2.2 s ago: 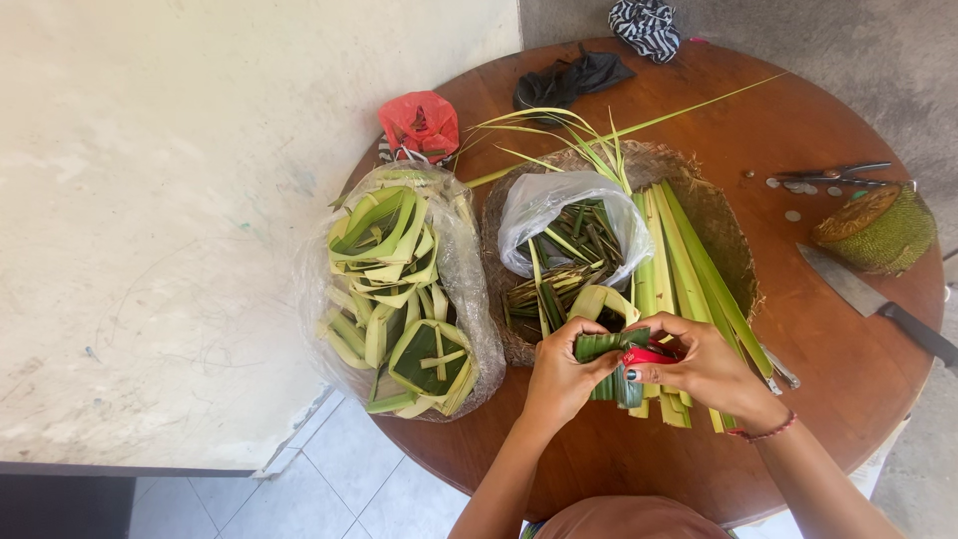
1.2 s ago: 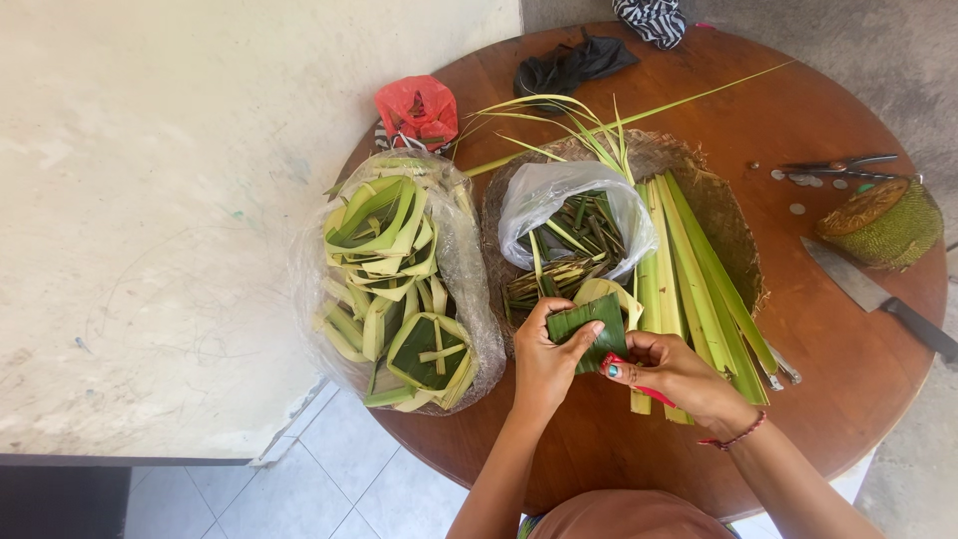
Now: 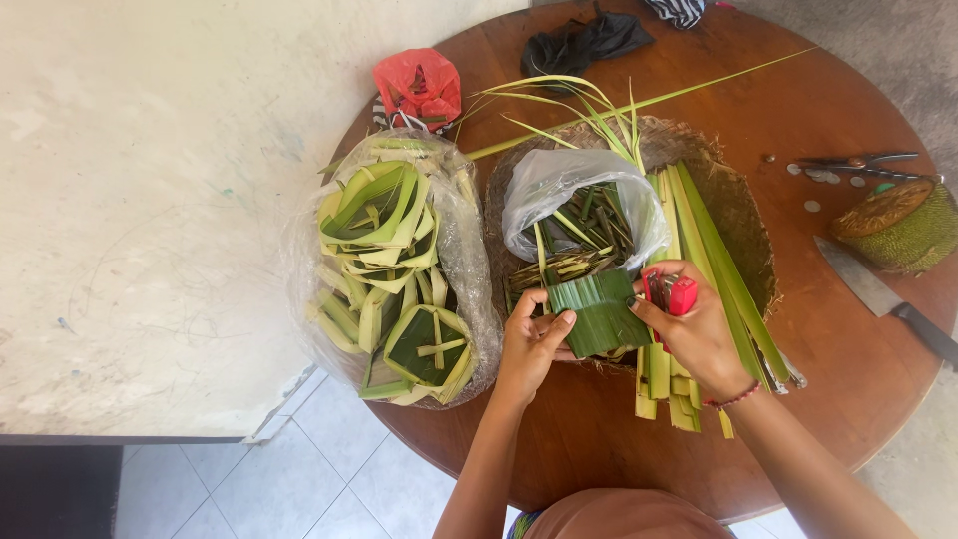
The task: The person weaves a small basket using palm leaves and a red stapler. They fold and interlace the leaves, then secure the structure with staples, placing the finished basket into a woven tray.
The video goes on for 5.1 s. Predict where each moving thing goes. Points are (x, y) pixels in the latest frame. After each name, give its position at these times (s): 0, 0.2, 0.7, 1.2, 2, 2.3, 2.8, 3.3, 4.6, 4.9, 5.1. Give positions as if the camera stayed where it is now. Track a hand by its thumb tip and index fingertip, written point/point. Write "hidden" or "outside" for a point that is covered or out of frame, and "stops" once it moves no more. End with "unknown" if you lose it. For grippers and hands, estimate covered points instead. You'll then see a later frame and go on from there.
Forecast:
red stapler: (672, 295) (653, 268) (709, 235) (621, 329) (630, 342) (623, 342) (616, 314) (597, 268) (565, 263) (564, 256) (569, 244)
dark green banana leaf square: (599, 311) (577, 299) (517, 289) (533, 301) (534, 291) (517, 279) (511, 281) (568, 303) (515, 302) (512, 304) (507, 304)
pale palm leaf basket frame: (627, 317) (627, 317) (651, 275) (696, 256) stops
small dark folded leaf piece: hidden hidden hidden hidden hidden hidden hidden (561, 290) (520, 291) stops
left hand: (569, 314)/(563, 303) (559, 306)/(561, 295) (494, 296)/(494, 282) (513, 302)/(510, 293) (516, 293)/(518, 285) (499, 287)/(497, 277) (503, 289)/(503, 283) (561, 303)/(561, 293) (508, 301)/(505, 289) (505, 303)/(503, 292) (500, 304)/(499, 294)
right hand: (637, 305)/(647, 277) (615, 279)/(624, 253) (699, 258)/(710, 225) (642, 333)/(624, 309) (645, 333)/(611, 315) (640, 331)/(608, 316) (626, 320)/(610, 304) (577, 296)/(585, 265) (582, 264)/(566, 247) (576, 256)/(566, 237) (575, 251)/(569, 231)

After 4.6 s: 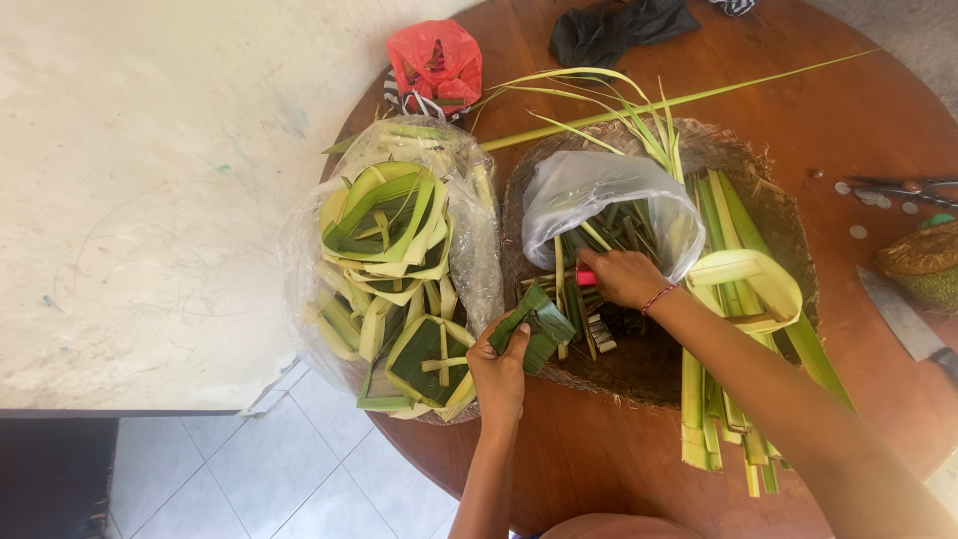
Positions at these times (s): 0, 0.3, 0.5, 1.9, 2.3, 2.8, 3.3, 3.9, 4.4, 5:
red stapler: (587, 277) (587, 269) (593, 257) (588, 276) (648, 279) (629, 379) (626, 384) (641, 403) (659, 360) (693, 380)
dark green banana leaf square: (533, 328) (530, 330) (524, 329) (516, 330) (544, 339) (584, 359) (585, 366) (593, 373) (590, 361) (600, 378)
small dark folded leaf piece: (539, 316) (535, 318) (531, 317) (523, 317) (548, 327) (582, 340) (583, 345) hidden hidden hidden
short pale leaf strip: hidden hidden hidden hidden (606, 296) (574, 348) (575, 351) (582, 354) (578, 350) (592, 366)
short pale leaf strip: hidden hidden hidden hidden hidden hidden hidden (590, 392) (613, 342) (610, 354)
left hand: (525, 327)/(523, 311) (522, 329)/(520, 315) (516, 330)/(515, 316) (508, 330)/(506, 315) (537, 339)/(538, 329) (589, 355)/(590, 353) (594, 364)/(597, 359) (599, 366)/(602, 372) (594, 356)/(599, 359) (596, 376)/(599, 371)
right hand: (605, 280)/(589, 260) (599, 270)/(590, 250) (598, 265)/(593, 242) (594, 294)/(591, 268) (627, 308)/(630, 280) (620, 373)/(616, 351) (614, 380)/(615, 356) (621, 389)/(622, 376) (616, 369)/(633, 341) (676, 349)/(657, 340)

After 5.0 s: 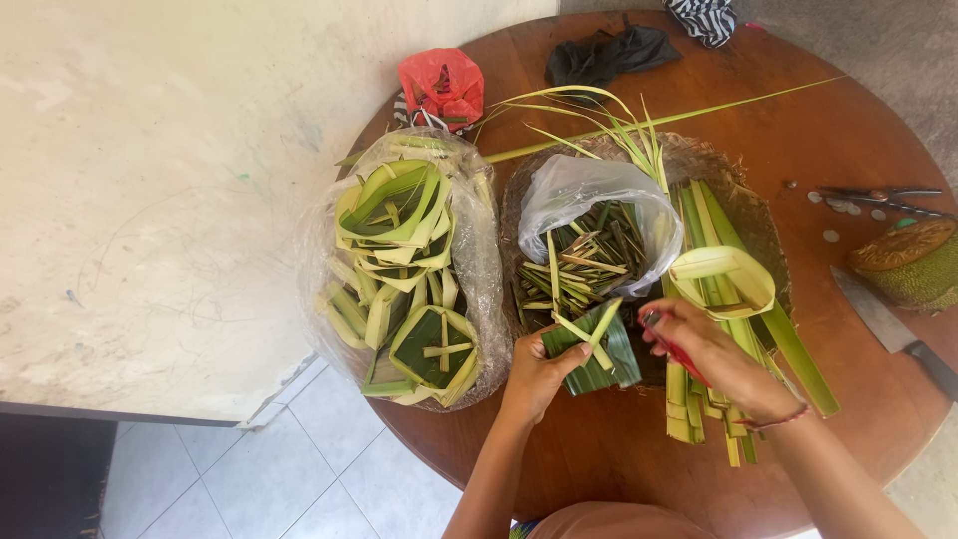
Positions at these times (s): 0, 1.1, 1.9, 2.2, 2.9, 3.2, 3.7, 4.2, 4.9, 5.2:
red stapler: (677, 352) (733, 350) (950, 354) (941, 343) (779, 325) (773, 330) (720, 343) (722, 336) (628, 338) (620, 341)
dark green banana leaf square: (591, 350) (655, 341) (841, 311) (822, 289) (682, 318) (681, 326) (669, 332) (662, 319) (611, 354) (550, 344)
pale palm leaf basket frame: (721, 283) (721, 283) (733, 282) (739, 244) (689, 321) (685, 330) (672, 335) (664, 323) (608, 345) (549, 348)
short pale leaf strip: (584, 340) (651, 323) (855, 293) (841, 268) (682, 302) (682, 314) (674, 319) (668, 309) (589, 344) (553, 360)
short pale leaf strip: (600, 328) (664, 323) (871, 304) (857, 284) (696, 302) (693, 312) (681, 319) (676, 311) (591, 337) (552, 349)
left hand: (588, 348)/(591, 345) (653, 331)/(654, 326) (752, 258)/(765, 268) (696, 227)/(692, 214) (659, 313)/(635, 276) (659, 324)/(648, 289) (648, 324)/(643, 289) (633, 329)/(628, 324) (607, 340)/(606, 312) (516, 337)/(508, 298)
right hand: (660, 322)/(644, 319) (702, 331)/(706, 315) (906, 323)/(950, 329) (891, 313)/(946, 314) (738, 322)/(784, 305) (729, 328)/(755, 315) (704, 344)/(715, 333) (703, 332)/(731, 308) (629, 340)/(625, 314) (604, 361)/(610, 304)

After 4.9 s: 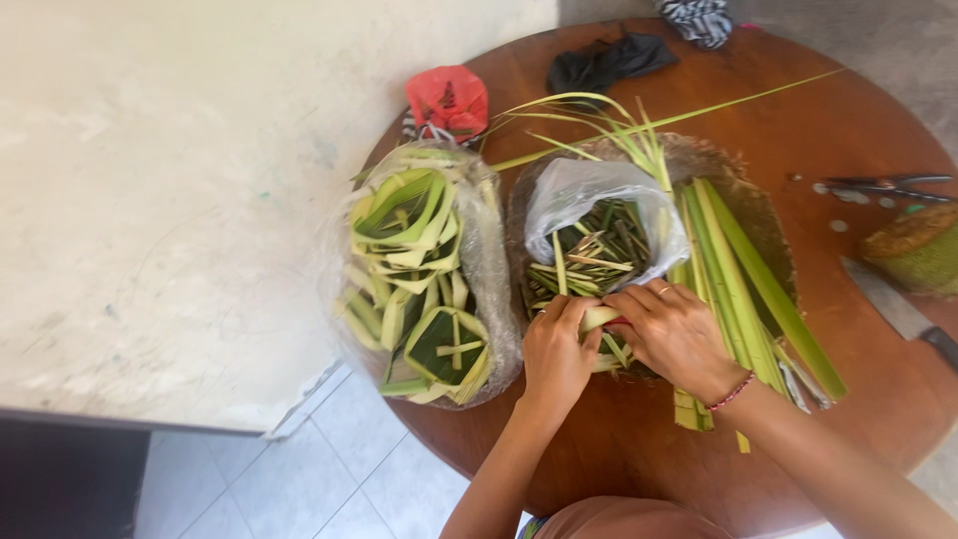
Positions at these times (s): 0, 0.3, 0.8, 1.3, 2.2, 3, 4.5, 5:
red stapler: (617, 325) (608, 326) (781, 315) (783, 363) (837, 365) (792, 369) (748, 390) (794, 386)
dark green banana leaf square: (606, 344) (546, 337) (454, 325) stops
pale palm leaf basket frame: (602, 335) (545, 340) (448, 327) stops
short pale leaf strip: (586, 337) (550, 353) (505, 346) (463, 339) stops
short pale leaf strip: (588, 330) (550, 343) (503, 338) (459, 333) stops
long pale yellow palm leaf strip: hidden hidden hidden hidden hidden (699, 299) (673, 262) (677, 267)
left hand: (597, 328)/(594, 301) (512, 328)/(503, 292) (468, 317)/(452, 295) (697, 368)/(696, 355) (746, 395)/(727, 346) (706, 385)/(693, 349) (645, 348)/(643, 331) (652, 359)/(653, 345)
right hand: (618, 327)/(613, 302) (594, 347)/(597, 292) (809, 279)/(775, 281) (755, 373)/(795, 353) (814, 369)/(842, 345) (784, 382)/(803, 349) (725, 399)/(756, 373) (777, 392)/(799, 362)

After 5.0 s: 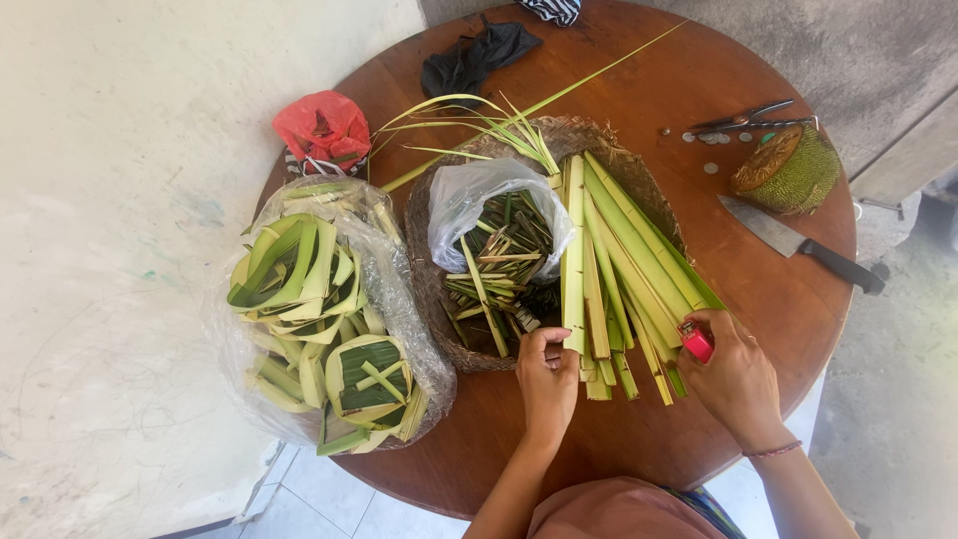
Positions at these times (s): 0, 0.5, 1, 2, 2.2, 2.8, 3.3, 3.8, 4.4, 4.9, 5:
red stapler: (696, 343) (667, 353) (661, 346) (764, 347) (772, 354) (781, 363) (740, 361) (743, 348) (754, 356) (740, 379) (726, 380)
long yellow-green palm leaf strip: hidden hidden (642, 274) (659, 277) (664, 277) (709, 180) (667, 228) (651, 274) (649, 267) (618, 252) (594, 256)
long pale yellow palm leaf strip: (573, 255) (578, 253) (566, 253) (550, 259) (553, 258) (593, 280) (582, 271) stops
left hand: (570, 350)/(568, 336) (617, 352)/(592, 316) (574, 347)/(562, 310) (533, 322)/(543, 295) (538, 325)/(550, 293) (600, 348)/(613, 322) (585, 347)/(602, 325) (604, 349)/(587, 342) (639, 353)/(636, 338) (639, 328)/(660, 319) (632, 334)/(653, 315)
right hand: (683, 353)/(696, 319) (661, 355)/(664, 328) (656, 351)/(666, 329) (730, 336)/(735, 304) (748, 336)/(750, 307) (745, 358)/(758, 320) (700, 364)/(711, 330) (707, 355)/(725, 331) (721, 350)/(743, 327) (701, 359)/(723, 334) (693, 363)/(709, 336)

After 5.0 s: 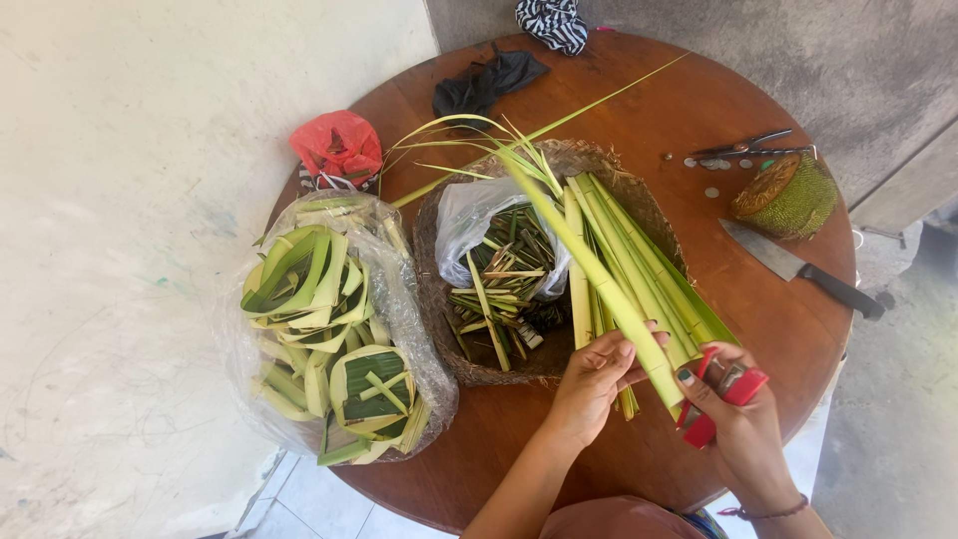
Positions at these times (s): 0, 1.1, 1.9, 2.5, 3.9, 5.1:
red stapler: (720, 395) (680, 380) (699, 368) (669, 355) (653, 353) (647, 366)
long yellow-green palm leaf strip: (591, 273) (492, 296) (553, 296) (551, 237) (576, 254) (535, 291)
left hand: (628, 348)/(648, 330) (605, 359)/(608, 348) (618, 365)/(622, 360) (607, 368)/(605, 358) (616, 380)/(592, 321) (591, 367)/(589, 354)
right hand: (687, 378)/(703, 352) (641, 375)/(667, 350) (652, 371)/(672, 338) (626, 374)/(645, 340) (622, 370)/(631, 353) (618, 383)/(631, 338)

